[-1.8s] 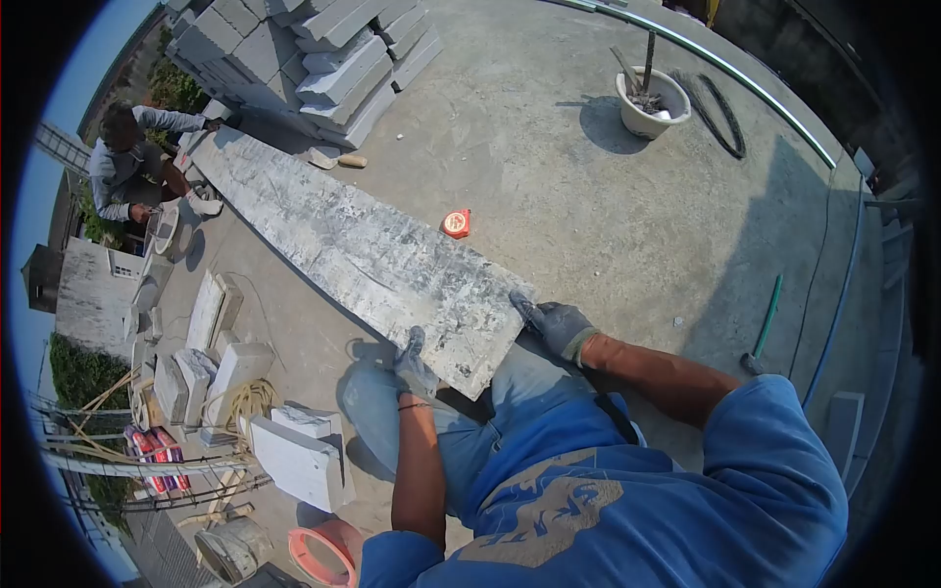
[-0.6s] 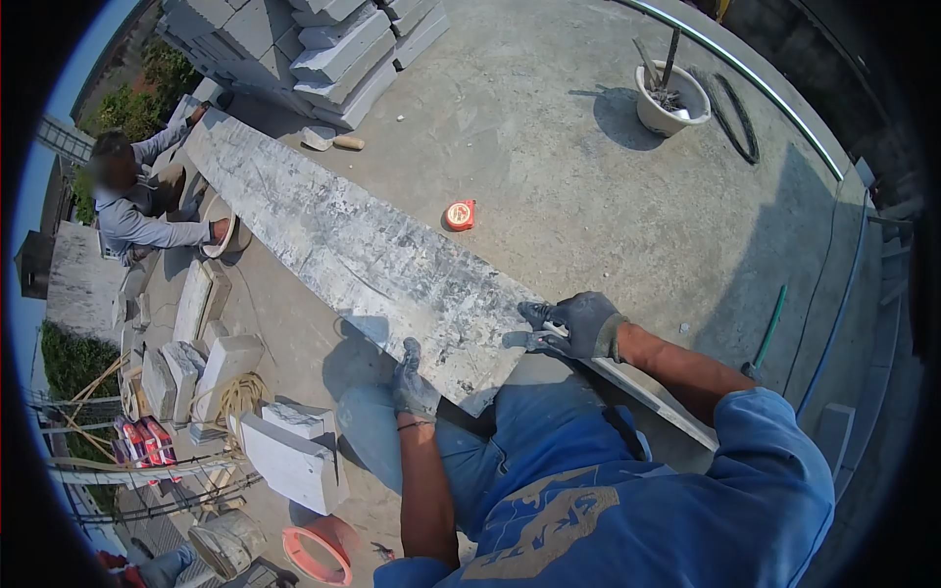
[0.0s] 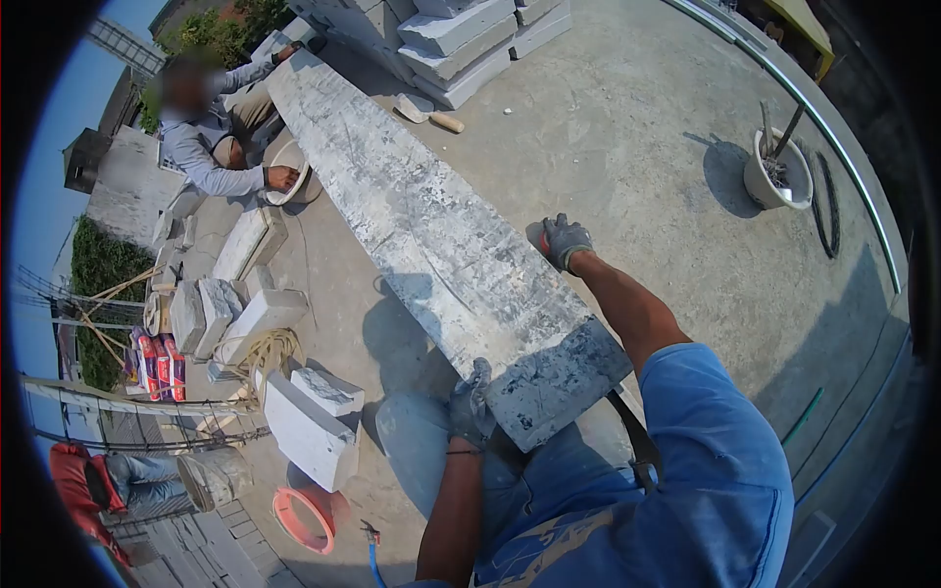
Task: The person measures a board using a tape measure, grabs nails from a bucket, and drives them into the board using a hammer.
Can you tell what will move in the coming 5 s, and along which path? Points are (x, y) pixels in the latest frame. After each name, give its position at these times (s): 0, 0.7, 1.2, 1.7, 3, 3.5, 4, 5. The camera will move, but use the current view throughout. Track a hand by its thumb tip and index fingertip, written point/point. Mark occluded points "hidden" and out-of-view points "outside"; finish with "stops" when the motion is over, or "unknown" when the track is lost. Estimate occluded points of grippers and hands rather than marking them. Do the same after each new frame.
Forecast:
red tape measure: (544, 241) (517, 405) (490, 399) (493, 413) (477, 439) (483, 427) (432, 508) (483, 488)
left hand: (487, 367)/(489, 369) (471, 394)/(452, 367) (482, 402)/(487, 379) (494, 407)/(494, 382) (500, 395)/(507, 395) (496, 391)/(506, 394) (463, 492)/(463, 494) (507, 467)/(509, 476)
right hand: (551, 253)/(551, 222) (528, 413)/(528, 344) (470, 405)/(474, 383) (508, 376)/(512, 378) (580, 286)/(588, 271) (612, 404)/(614, 373) (618, 397)/(617, 366) (621, 402)/(617, 366)

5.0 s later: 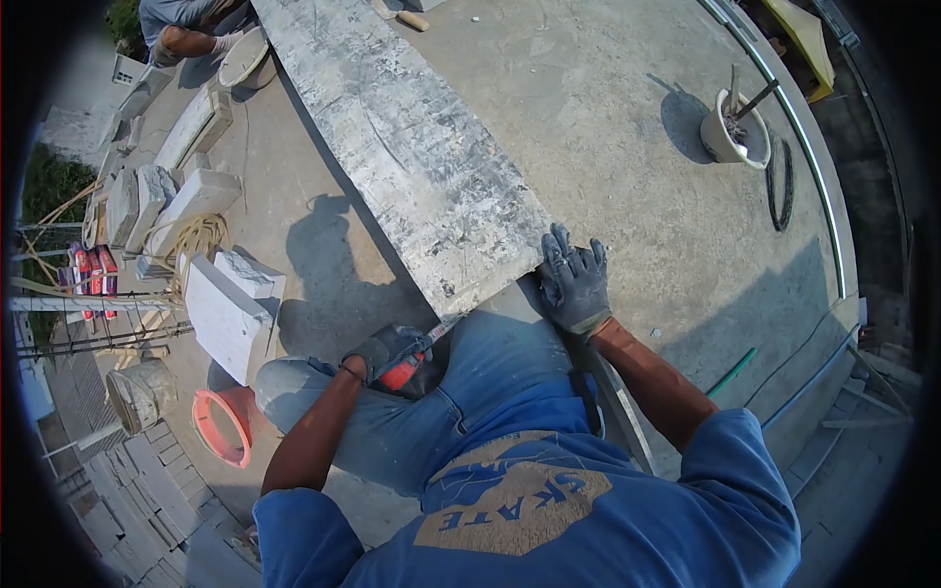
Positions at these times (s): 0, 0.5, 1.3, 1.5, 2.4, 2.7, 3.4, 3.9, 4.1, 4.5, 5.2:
red tape measure: (400, 372) (398, 362) (404, 362) (405, 362) (360, 323) (357, 301) (354, 259) (365, 261) stops
left hand: (426, 346)/(428, 358) (431, 333)/(427, 347) (426, 337)/(430, 344) (425, 340)/(429, 345) (378, 295)/(373, 306) (383, 267)/(375, 262) (376, 208)/(389, 194) (406, 226)/(419, 212) stops

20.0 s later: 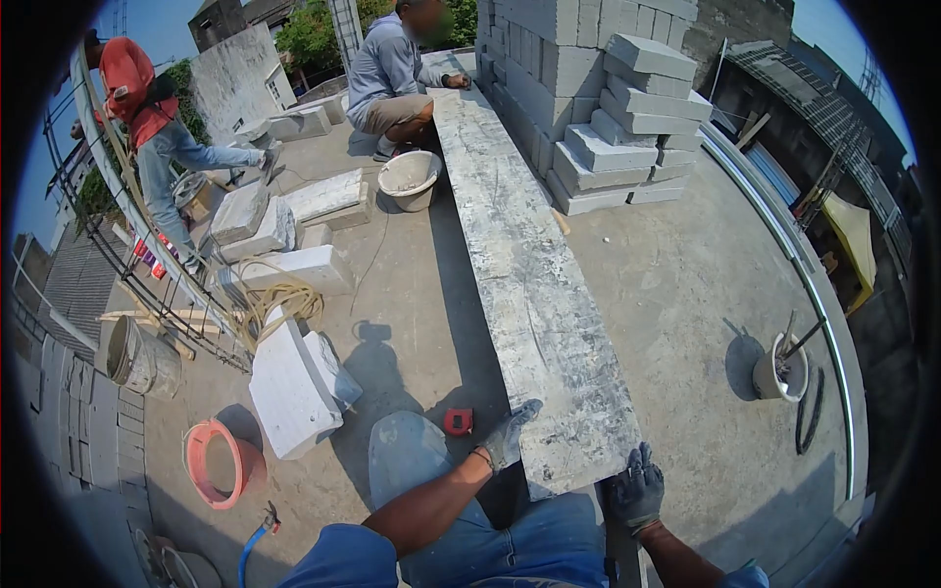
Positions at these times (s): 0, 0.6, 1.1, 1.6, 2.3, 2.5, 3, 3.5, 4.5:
right hand: (622, 482)/(637, 453) (622, 481)/(637, 453) (622, 482)/(631, 459) (621, 482)/(625, 473) (620, 483)/(628, 465) (621, 481)/(632, 460) (623, 480)/(637, 454) (619, 482)/(630, 461) (620, 483)/(631, 459)

